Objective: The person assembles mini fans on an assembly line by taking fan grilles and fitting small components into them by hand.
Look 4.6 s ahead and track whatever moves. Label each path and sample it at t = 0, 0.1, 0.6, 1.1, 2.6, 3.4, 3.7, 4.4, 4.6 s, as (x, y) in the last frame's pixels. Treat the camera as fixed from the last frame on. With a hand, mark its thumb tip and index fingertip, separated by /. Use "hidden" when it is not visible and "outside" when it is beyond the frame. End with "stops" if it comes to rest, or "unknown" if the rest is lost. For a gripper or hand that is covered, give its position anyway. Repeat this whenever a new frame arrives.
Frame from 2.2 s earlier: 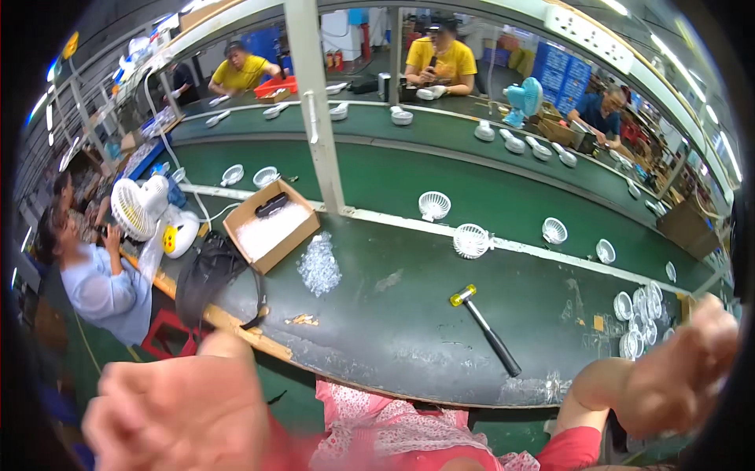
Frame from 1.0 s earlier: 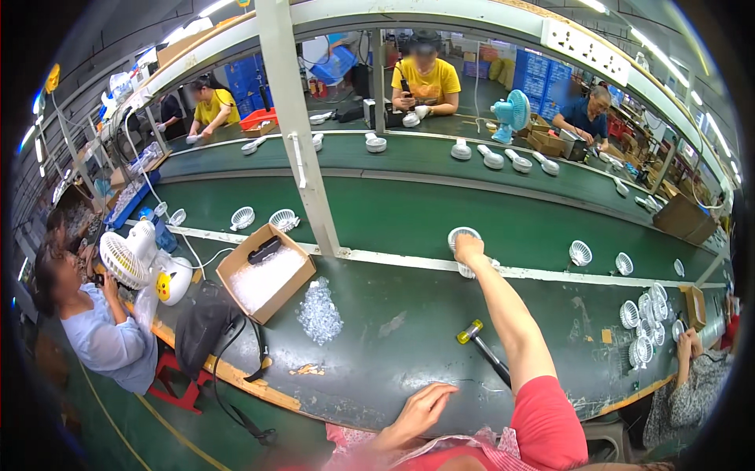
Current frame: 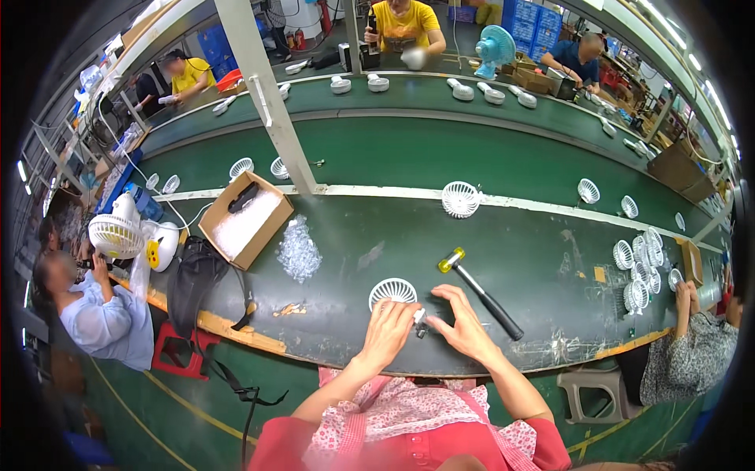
white fan grille: (393, 298) (394, 298) (382, 297) (382, 295) (402, 323) (386, 335) (380, 337) (395, 332) (394, 333)
yellow-headed mallet: (481, 293) (481, 293) (481, 293) (481, 293) (457, 319) (480, 292) stops
left hand: (412, 321)/(418, 301) (412, 322)/(417, 307) (402, 319)/(406, 308) (399, 316)/(401, 311) (419, 342)/(411, 322) (303, 288)/(297, 288) (304, 289)/(300, 283) (387, 307)/(391, 297) (389, 308)/(394, 299)
right hand: (429, 322)/(434, 294) (423, 335)/(430, 300) (421, 312)/(418, 311) (416, 314)/(417, 306) (464, 325)/(462, 309) (420, 308)/(420, 300) (423, 303)/(424, 298) (411, 311)/(413, 302) (410, 312)/(411, 302)

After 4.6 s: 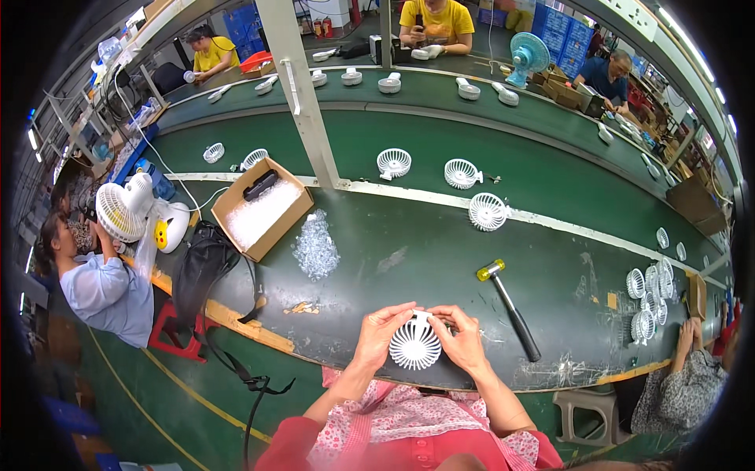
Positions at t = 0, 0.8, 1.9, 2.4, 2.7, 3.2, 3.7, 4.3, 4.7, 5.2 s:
white fan grille: (414, 344) (470, 215) (507, 215) stops
left hand: (407, 314)/(413, 304) (337, 409)/(346, 403) (234, 340)/(235, 332) (218, 329)/(224, 323) (186, 330)/(188, 322) (166, 334)/(151, 327) (307, 411)/(312, 405) (216, 289)/(188, 263) (205, 301)/(193, 273) (198, 304)/(195, 274)
right hand: (429, 321)/(431, 310) (497, 214)/(498, 205) unknown

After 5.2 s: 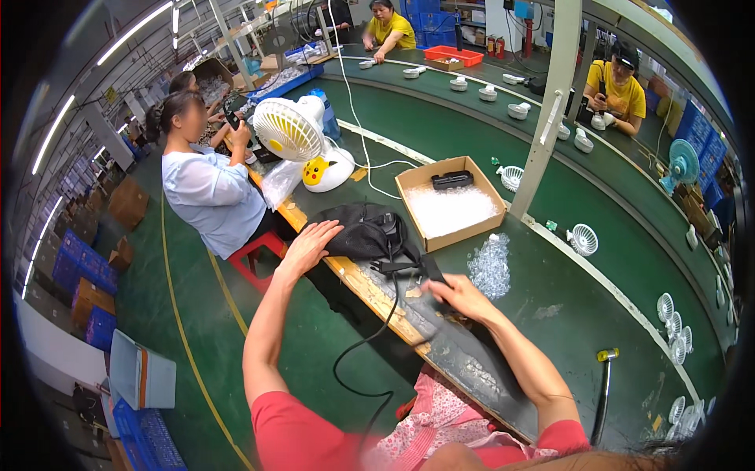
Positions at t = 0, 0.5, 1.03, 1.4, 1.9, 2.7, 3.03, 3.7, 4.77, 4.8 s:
white fan grille: (513, 178) (513, 178) (513, 178) (513, 178) (513, 178) (513, 178) (513, 178) (513, 178) (622, 266) (620, 264)
black shoulder bag: (363, 232) (377, 237) (383, 237) stops
left hand: (323, 256)/(337, 227) (345, 233)/(366, 218) (378, 432)/(390, 425) (383, 406)/(378, 403) (337, 447)/(356, 444) (391, 417)/(393, 420) (351, 464)/(357, 469) (469, 427)/(477, 418) (537, 385)/(545, 384) (538, 383)/(545, 382)
right hand: (426, 285)/(421, 294) (451, 348)/(445, 348) (466, 357)/(465, 335) (549, 363)/(542, 335) unknown

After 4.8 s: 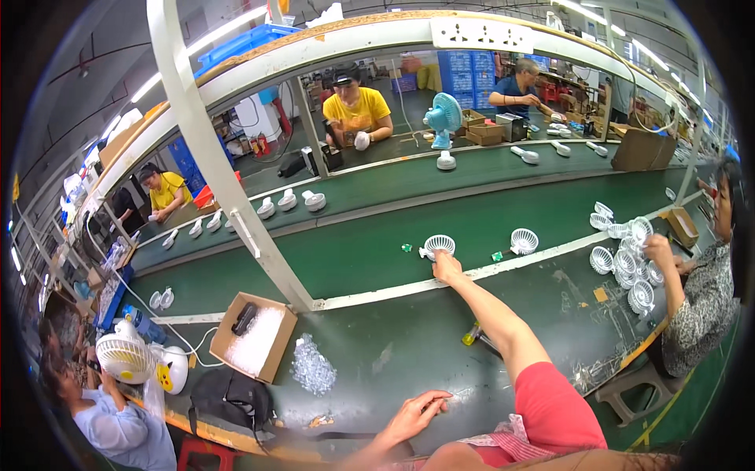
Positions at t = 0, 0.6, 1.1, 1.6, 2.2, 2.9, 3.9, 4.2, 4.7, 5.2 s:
white fan grille: (439, 247) (437, 362) (423, 369) (415, 366) (425, 379) (430, 386) (428, 389) (431, 395) stops
left hand: (441, 405)/(449, 397) (432, 387)/(445, 373) (444, 386)/(447, 375) (432, 382)/(434, 374) (436, 392)/(431, 390) (358, 448)/(346, 450) (437, 409)/(432, 390) (416, 405)/(409, 392) (301, 384)/(298, 380) (304, 383)/(300, 380)
right hand: (437, 264)/(436, 252) (461, 368)/(446, 363) (452, 397)/(454, 379) (448, 379)/(447, 374) (447, 388)/(440, 386) (445, 363)/(447, 361) (485, 361)/(480, 345) (486, 360)/(484, 348) (451, 368)/(444, 358) (445, 369)/(444, 365)

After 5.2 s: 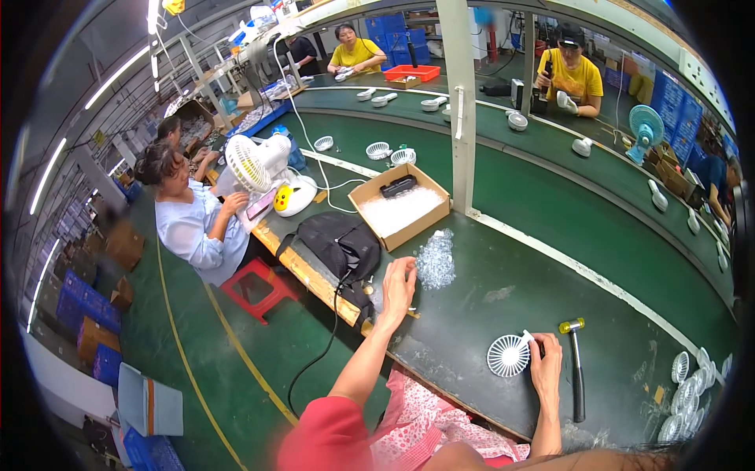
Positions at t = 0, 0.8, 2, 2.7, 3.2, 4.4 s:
white fan grille: (508, 356) (497, 365) (508, 368) (501, 376) (504, 378) (509, 352)
left hand: (416, 271)/(415, 266) (502, 334)/(506, 332) (510, 339)/(513, 334) (511, 344)/(514, 343) (513, 346)/(515, 342) (514, 345)/(517, 332)
right hand: (532, 342)/(533, 338) (516, 353)/(522, 346) (532, 353)/(538, 352) (535, 356)/(542, 355) (534, 359)/(540, 358) (539, 348)/(544, 346)

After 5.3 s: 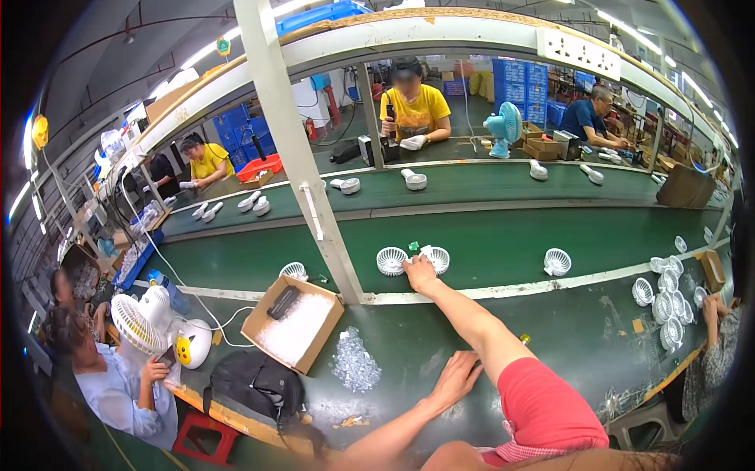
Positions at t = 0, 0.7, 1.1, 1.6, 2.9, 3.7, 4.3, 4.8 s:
white fan grille: (392, 261) (586, 321) (483, 381) (466, 382) (487, 386) (488, 405) (489, 406) (496, 403)
white fan grille: (434, 260) (618, 330) (630, 334) stops
left hand: (480, 368)/(481, 357) (473, 375)/(478, 359) (479, 400)/(491, 376) (471, 396)/(474, 388) (476, 401)/(473, 399) (475, 421)/(470, 399) (475, 426)/(470, 404) (480, 427)/(478, 406)
right hand: (411, 274)/(404, 264) (573, 332)/(576, 322) (487, 404)/(488, 381) (481, 408)/(485, 404) (491, 398)/(483, 393) (480, 380)/(481, 377) (482, 385)/(482, 380) (488, 384)/(489, 381)

